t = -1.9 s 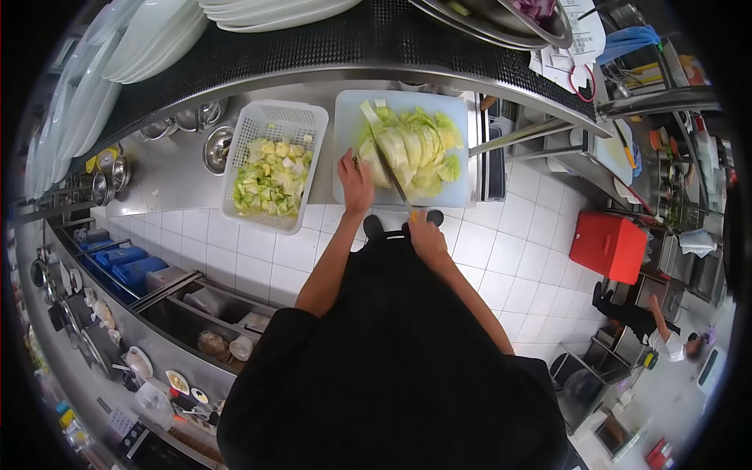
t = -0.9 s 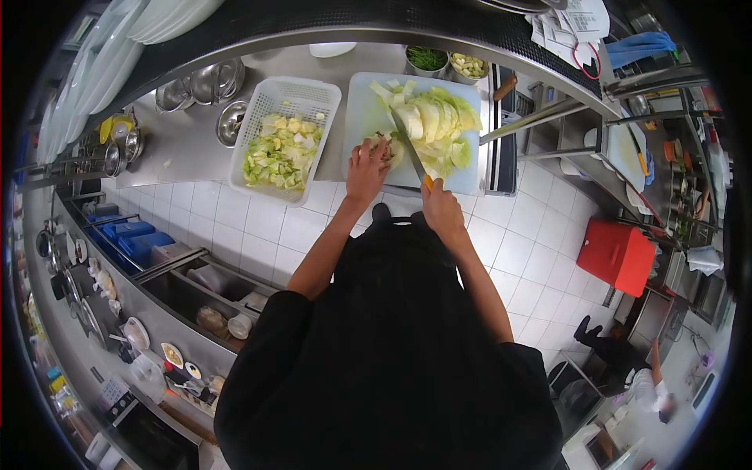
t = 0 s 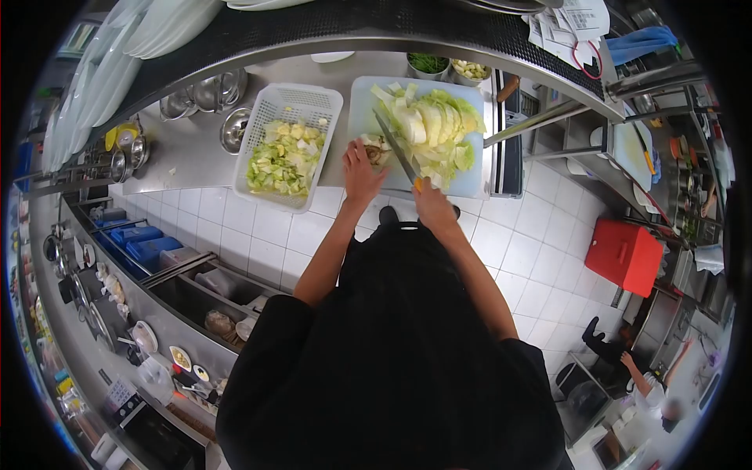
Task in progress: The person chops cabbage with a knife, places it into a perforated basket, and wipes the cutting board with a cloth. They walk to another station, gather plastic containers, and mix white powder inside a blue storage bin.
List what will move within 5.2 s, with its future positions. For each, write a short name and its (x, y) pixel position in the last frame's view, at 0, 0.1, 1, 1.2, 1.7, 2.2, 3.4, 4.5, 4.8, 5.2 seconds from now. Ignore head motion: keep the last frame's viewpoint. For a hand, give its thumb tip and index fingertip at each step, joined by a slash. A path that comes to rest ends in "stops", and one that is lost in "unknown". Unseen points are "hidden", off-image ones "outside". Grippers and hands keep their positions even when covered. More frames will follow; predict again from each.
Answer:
chef's knife with orange handle: (399, 153) (394, 152) (399, 147) (409, 146) (385, 149) (400, 156) (578, 255) (504, 144) (483, 134) (468, 161)
cabbage core end: (376, 150) (377, 150) (378, 154) (379, 163) (376, 157) (380, 158) (555, 216) hidden hidden hidden
left hand: (385, 168)/(360, 139) (384, 166)/(363, 137) (386, 170)/(369, 142) (373, 183)/(381, 151) (386, 170)/(364, 146) (381, 179)/(371, 144) (555, 229)/(556, 200) (424, 145)/(394, 141) (431, 127)/(405, 115) (408, 116)/(401, 106)
right hand: (414, 190)/(427, 186) (406, 186)/(419, 184) (412, 179)/(426, 176) (423, 183)/(437, 181) (399, 182)/(413, 177) (419, 195)/(434, 194) (581, 282)/(578, 289) (521, 180)/(522, 168) (498, 174)/(497, 160) (484, 192)/(484, 179)

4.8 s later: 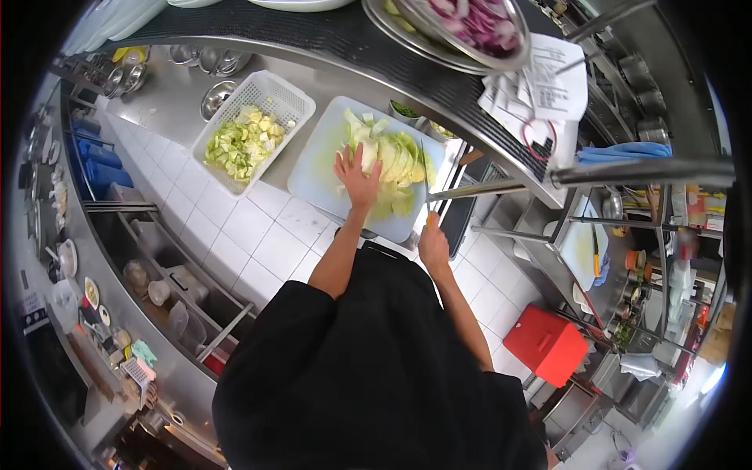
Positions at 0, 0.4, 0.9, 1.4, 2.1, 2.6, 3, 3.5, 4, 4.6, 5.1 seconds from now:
chef's knife with orange handle: (428, 188) (403, 208) (424, 180) (387, 160) (389, 167) (403, 184) (421, 194) (475, 248) (472, 238) (499, 276) (509, 277)
left hand: (381, 164)/(362, 145) (364, 147)/(362, 136) (362, 149)/(355, 144) (361, 151)/(360, 150) (364, 150)/(362, 150) (362, 151)/(361, 151) (351, 152)/(351, 148) (350, 158)/(345, 146) (352, 169)/(352, 146) (473, 252)/(490, 241) (484, 271)/(512, 275)
right hand: (428, 229)/(433, 216) (406, 241)/(411, 229) (439, 218)/(451, 212) (411, 186)/(423, 181) (411, 190)/(419, 186) (429, 212)/(435, 205) (448, 227)/(460, 223) (488, 277)/(495, 282) (468, 271)/(481, 275) (490, 311)/(500, 312) (518, 301)/(504, 304)

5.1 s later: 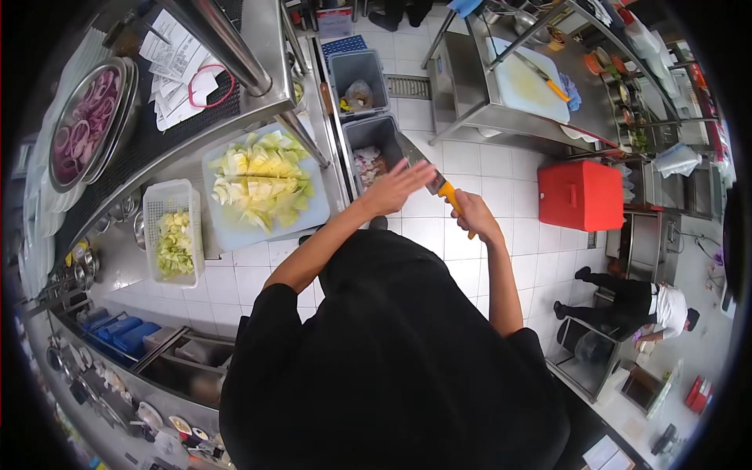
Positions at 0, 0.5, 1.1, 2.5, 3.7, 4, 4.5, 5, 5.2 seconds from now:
chef's knife with orange handle: (431, 176) (440, 176) (366, 163) (338, 165) stops
pile of chopped cabbage: (262, 179) (262, 179) (262, 179) (259, 178) (165, 211) (165, 211) (160, 218) (168, 222) (168, 222)
left hand: (405, 189)/(433, 171) (375, 161)/(372, 164) (334, 203)/(332, 183) (260, 199)/(234, 174) (162, 225)/(150, 214) (158, 225)/(144, 213) (161, 223)/(146, 206) (181, 233)/(177, 226) (173, 235)/(177, 227)
right hand: (460, 192)/(450, 206) (464, 199)/(466, 210) (393, 176)/(405, 178) (264, 184)/(276, 178) (162, 214)/(163, 199) (171, 205)/(159, 191) (157, 209)/(162, 196) (171, 229)/(172, 213) (176, 230)/(177, 215)

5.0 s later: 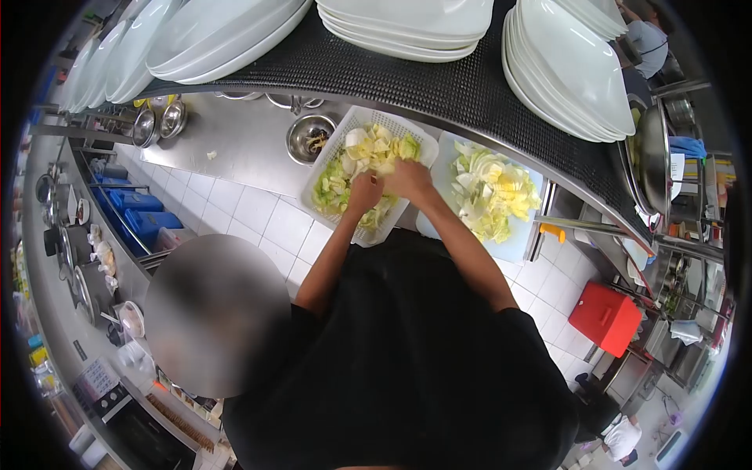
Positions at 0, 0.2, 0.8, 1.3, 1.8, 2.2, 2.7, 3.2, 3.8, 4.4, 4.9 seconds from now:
pile of chopped cabbage: (376, 153) (376, 153) (376, 153) (376, 153) (376, 153) (376, 153) (393, 152) (379, 158) (386, 173) stops
left hand: (384, 182)/(375, 169) (377, 178)/(377, 172) (379, 155)/(365, 142) (446, 175)/(436, 148) (513, 201)/(511, 173) (520, 195)/(513, 182) (412, 159)/(387, 124) (363, 138)/(355, 120) (436, 194)/(442, 182) (478, 227)/(473, 182) (498, 235)/(482, 205)
right hand: (394, 176)/(399, 159) (387, 177)/(393, 162) (380, 155)/(384, 141) (504, 191)/(523, 185) (513, 178)/(519, 175) (525, 181)/(523, 179) (408, 142)/(407, 143) (405, 152)/(404, 123) (472, 174)/(485, 163) (506, 209)/(512, 192) (500, 211)/(498, 195)

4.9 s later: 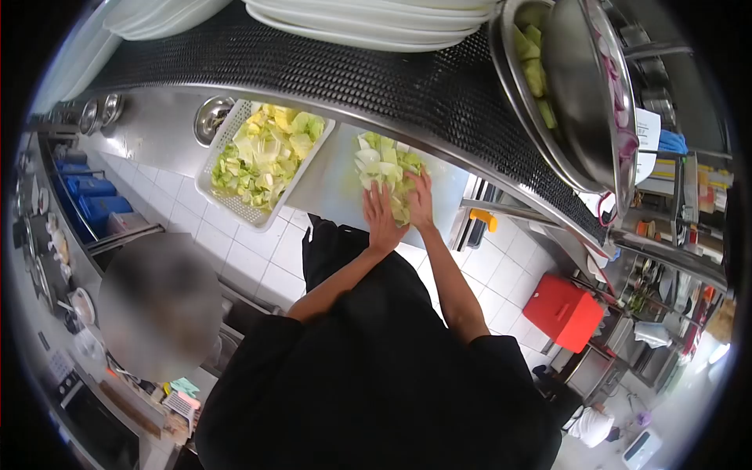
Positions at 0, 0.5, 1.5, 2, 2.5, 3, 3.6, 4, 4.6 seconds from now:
left hand: (408, 220)/(384, 184) (423, 197)/(412, 167) (294, 168)/(270, 145) (337, 187)/(329, 159) (242, 222)/(223, 205) (284, 199)/(285, 183) (396, 221)/(401, 209) (373, 198)/(377, 193) (374, 188)/(368, 185)
right hand: (412, 193)/(409, 174) (417, 183)/(417, 167) (397, 138)/(403, 121) (363, 183)/(358, 163) (370, 122)/(376, 109) (256, 126)/(260, 111) (410, 183)/(407, 169) (395, 207)/(402, 174) (413, 158)/(410, 148)

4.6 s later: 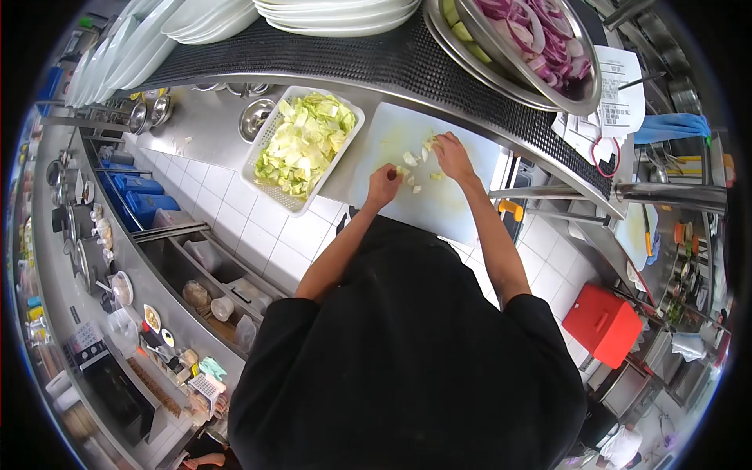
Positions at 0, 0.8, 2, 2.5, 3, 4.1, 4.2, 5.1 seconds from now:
white perforated plastic basket: (302, 148) (302, 148) (295, 193) (255, 252) (209, 277) (201, 159) (205, 158) (154, 167)
pile of chopped cabbage: (304, 143) (304, 143) (297, 188) (255, 247) (208, 273) (200, 158) (204, 156) (154, 166)
left hand: (402, 177)/(397, 176) (259, 196)/(257, 197) (284, 243)/(291, 234) (263, 305)/(266, 291) (232, 303)/(236, 295) (207, 263)/(208, 261) (201, 263)/(203, 262) (137, 257)/(139, 254)
right hand: (437, 149)/(434, 140) (403, 154)/(407, 149) (413, 182)/(425, 169) (359, 176)/(356, 159) (230, 263)/(237, 255) (205, 164)/(208, 157) (211, 159)/(214, 153) (155, 186)/(157, 189)

